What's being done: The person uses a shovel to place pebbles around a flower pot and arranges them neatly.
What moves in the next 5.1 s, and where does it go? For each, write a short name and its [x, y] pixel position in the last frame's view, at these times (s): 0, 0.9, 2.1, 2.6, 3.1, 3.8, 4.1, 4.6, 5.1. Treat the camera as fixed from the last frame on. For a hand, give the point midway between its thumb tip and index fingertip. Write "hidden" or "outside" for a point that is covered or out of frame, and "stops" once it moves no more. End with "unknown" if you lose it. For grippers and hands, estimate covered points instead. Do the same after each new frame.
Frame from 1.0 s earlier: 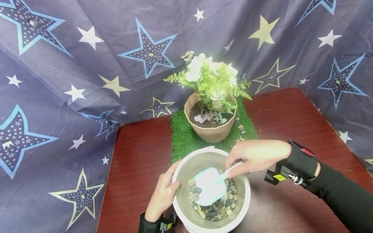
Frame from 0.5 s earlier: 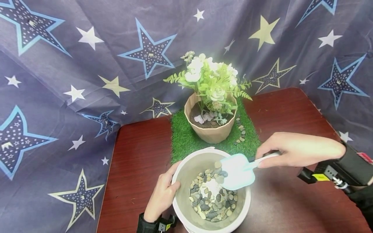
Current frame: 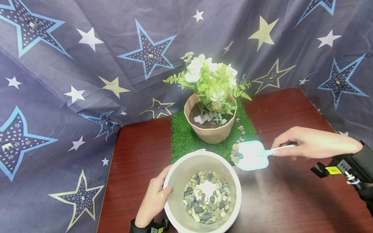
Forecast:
white plastic bucket: [202, 192] [153, 192] [144, 189] stops
light blue shovel: [258, 155] [252, 148] [240, 158] [239, 156] [239, 154] [239, 153] [240, 154] [238, 155] [235, 156]
scoopful of pebbles: [236, 154] [235, 143] [229, 149] stops
left hand: [168, 175] [121, 185] [111, 185] stops
right hand: [266, 156] [256, 154] [239, 167] [240, 163] [241, 159] [240, 157] [241, 158] [239, 158] [235, 159]

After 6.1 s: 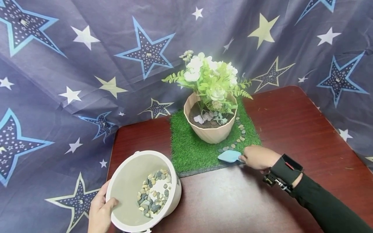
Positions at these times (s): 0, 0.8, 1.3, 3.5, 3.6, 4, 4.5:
white plastic bucket: [144, 192] [144, 192] [146, 194] [177, 200] [175, 200] [173, 199] [170, 200]
light blue shovel: [233, 157] [232, 158] [185, 175] [182, 205] [180, 206] [175, 210] [169, 210]
scoopful of pebbles: hidden hidden hidden hidden hidden [168, 221] [157, 222]
left hand: [110, 188] [110, 189] [111, 192] [136, 194] [135, 194] [132, 195] [130, 196]
right hand: [236, 161] [236, 164] [201, 179] [180, 198] unknown

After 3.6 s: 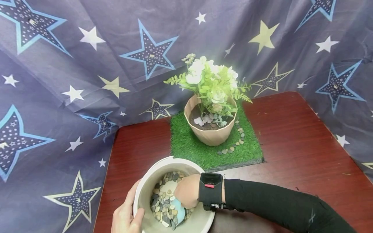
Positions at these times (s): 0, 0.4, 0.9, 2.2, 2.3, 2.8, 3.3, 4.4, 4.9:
white plastic bucket: [174, 199] [172, 199] [169, 199] [160, 198] [158, 198] [153, 195] [147, 195] stops
light blue shovel: [179, 206] [173, 210] [168, 209] [198, 177] [200, 175] [222, 160] [225, 158] [217, 169] [214, 168]
scoopful of pebbles: hidden [166, 220] [156, 220] [184, 185] [187, 182] [207, 161] [212, 156] [211, 160] [210, 159]
left hand: [135, 193] [132, 193] [129, 194] [122, 195] [122, 195] [118, 195] [111, 196] stops

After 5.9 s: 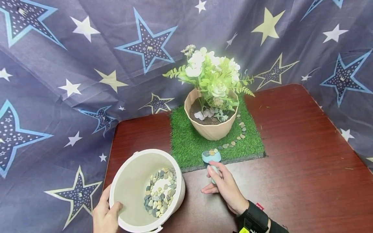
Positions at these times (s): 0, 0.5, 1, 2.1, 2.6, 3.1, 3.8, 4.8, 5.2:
light blue shovel: [212, 159] [211, 158] [210, 156] [211, 154] [210, 155] [206, 155] [203, 149] [199, 146] [208, 144]
right hand: [201, 164] [200, 159] [203, 153] [199, 151] [200, 152] [197, 151] [194, 138] [200, 133] [214, 132]

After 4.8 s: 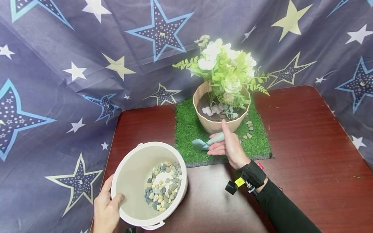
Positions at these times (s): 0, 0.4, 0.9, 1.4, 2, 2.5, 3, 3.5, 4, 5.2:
white plastic bucket: [149, 184] [149, 185] [149, 184] [149, 185] [150, 186] [164, 190] [170, 192] stops
light blue shovel: [207, 143] [217, 141] [229, 152] [229, 151] [220, 149] [177, 179] [176, 174] [176, 185] [174, 191] [172, 194]
left hand: [114, 183] [114, 183] [114, 183] [114, 183] [114, 184] [124, 185] [130, 187] stops
right hand: [208, 130] [224, 130] [236, 143] [233, 141] [229, 155] [183, 181] [182, 177] [184, 185] [179, 191] [178, 195]

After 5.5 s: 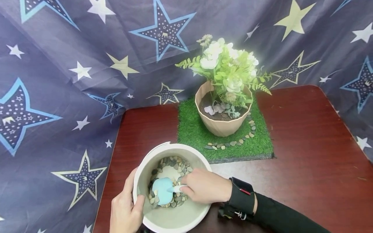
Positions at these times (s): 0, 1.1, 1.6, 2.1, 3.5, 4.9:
white plastic bucket: [173, 188] [163, 188] [152, 184] [142, 182] stops
light blue shovel: [168, 190] [178, 179] [204, 165] [206, 160] [201, 161] [200, 158]
scoopful of pebbles: [154, 197] [155, 185] [181, 161] [193, 154] [201, 151] [201, 150]
left hand: [133, 181] [123, 182] [116, 182] [107, 185] stops
right hand: [178, 190] [189, 179] [214, 169] [211, 166] [196, 171] [195, 164]

